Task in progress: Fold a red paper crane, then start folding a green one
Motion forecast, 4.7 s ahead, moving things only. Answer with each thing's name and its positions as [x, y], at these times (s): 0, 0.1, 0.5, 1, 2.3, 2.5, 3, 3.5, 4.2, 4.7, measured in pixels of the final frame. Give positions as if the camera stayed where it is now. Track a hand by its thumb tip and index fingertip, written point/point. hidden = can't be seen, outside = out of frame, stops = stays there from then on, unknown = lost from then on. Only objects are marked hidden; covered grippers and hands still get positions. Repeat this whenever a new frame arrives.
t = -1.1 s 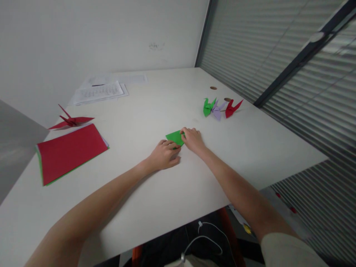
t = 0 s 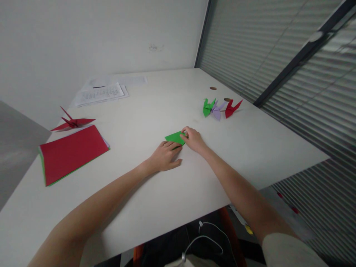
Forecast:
green folded origami paper: [176, 138] [177, 138] [177, 138] [177, 138] [177, 137] [177, 138] [178, 138] [178, 139] [181, 143] [180, 145]
right hand: [182, 135]/[181, 133] [183, 134]/[184, 134] [182, 138]/[185, 138] [182, 138]/[185, 138] [187, 133]/[190, 133] [184, 138]/[189, 134] [191, 135]/[196, 133] [183, 135]/[182, 135] [182, 138]/[181, 133] [182, 139]/[178, 142]

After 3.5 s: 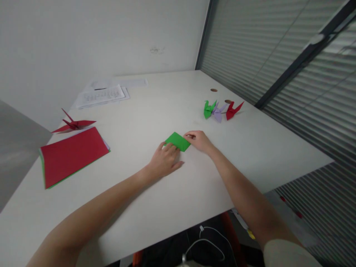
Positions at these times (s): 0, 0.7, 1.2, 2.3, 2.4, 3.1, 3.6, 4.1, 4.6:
green folded origami paper: [179, 142] [182, 146] [181, 147] [183, 156] [184, 156] [183, 158] [187, 157] [190, 156] [189, 160]
left hand: [183, 162]/[181, 153] [184, 165]/[180, 156] [183, 164]/[178, 156] [183, 166]/[181, 159] [182, 166]/[181, 159] [182, 167]/[181, 156] [182, 163]/[182, 157] [182, 161]/[184, 158] [173, 152]/[175, 153]
right hand: [184, 137]/[182, 138] [182, 140]/[181, 136] [183, 142]/[179, 144] [187, 154]/[180, 152] [186, 155]/[179, 153] [185, 156]/[179, 155] [189, 150]/[186, 149] [184, 147]/[186, 148] [181, 153]/[183, 153]

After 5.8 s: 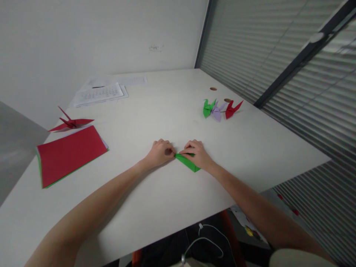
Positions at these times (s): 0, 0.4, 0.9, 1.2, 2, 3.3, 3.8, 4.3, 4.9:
left hand: [173, 154]/[174, 155] [175, 158]/[173, 159] [176, 157]/[173, 158] [176, 157]/[172, 159] [177, 158]/[173, 160] [180, 159]/[177, 160] [179, 161]/[173, 162] [191, 179]/[190, 168] [190, 179]/[185, 168]
right hand: [181, 154]/[179, 154] [182, 155]/[180, 157] [186, 159]/[181, 160] [186, 159]/[181, 160] [187, 159]/[181, 160] [191, 164]/[182, 161] stops

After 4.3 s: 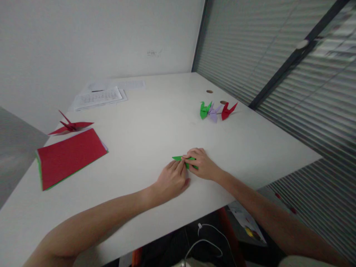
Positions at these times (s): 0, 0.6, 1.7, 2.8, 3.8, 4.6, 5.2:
green folded origami paper: [186, 162] [186, 162] [189, 164] [189, 162] [175, 153] [177, 154] [179, 155]
left hand: [189, 178]/[187, 168] [188, 178]/[183, 168] [189, 177]/[185, 168] [191, 176]/[186, 164] [176, 159]/[178, 147] [171, 159]/[176, 157] [177, 162]/[180, 160]
right hand: [188, 163]/[182, 161] [188, 164]/[181, 161] [188, 175]/[182, 161] [195, 174]/[187, 160] [177, 154]/[172, 147] [183, 167]/[178, 158] [184, 164]/[177, 158]

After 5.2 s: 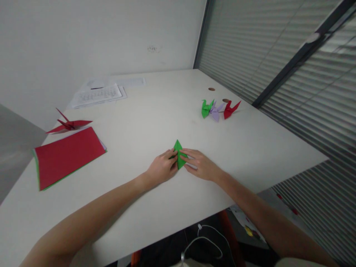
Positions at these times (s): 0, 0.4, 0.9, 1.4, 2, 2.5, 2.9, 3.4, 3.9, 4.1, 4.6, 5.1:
right hand: [185, 165]/[178, 158] [185, 165]/[177, 159] [185, 165]/[177, 160] [185, 164]/[177, 160] [185, 164]/[177, 161] [185, 164]/[178, 161] [185, 164]/[178, 161] [185, 164]/[178, 161] [182, 166]/[177, 160] [175, 171]/[177, 158] [179, 186]/[181, 163] [177, 174]/[177, 163]

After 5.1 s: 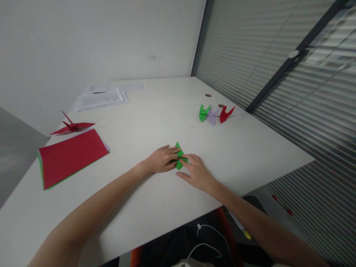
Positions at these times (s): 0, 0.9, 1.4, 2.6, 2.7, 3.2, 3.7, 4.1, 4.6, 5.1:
left hand: [176, 164]/[179, 161] [181, 169]/[188, 165] [185, 181]/[190, 170] [184, 179]/[188, 167] [184, 180]/[189, 167] [183, 180]/[190, 167] [183, 180]/[190, 168] [183, 177]/[190, 167] [185, 178]/[193, 167] [184, 175]/[192, 163]
right hand: [177, 172]/[177, 162] [186, 160]/[183, 159] [189, 153]/[185, 153] [184, 148]/[184, 148] stops

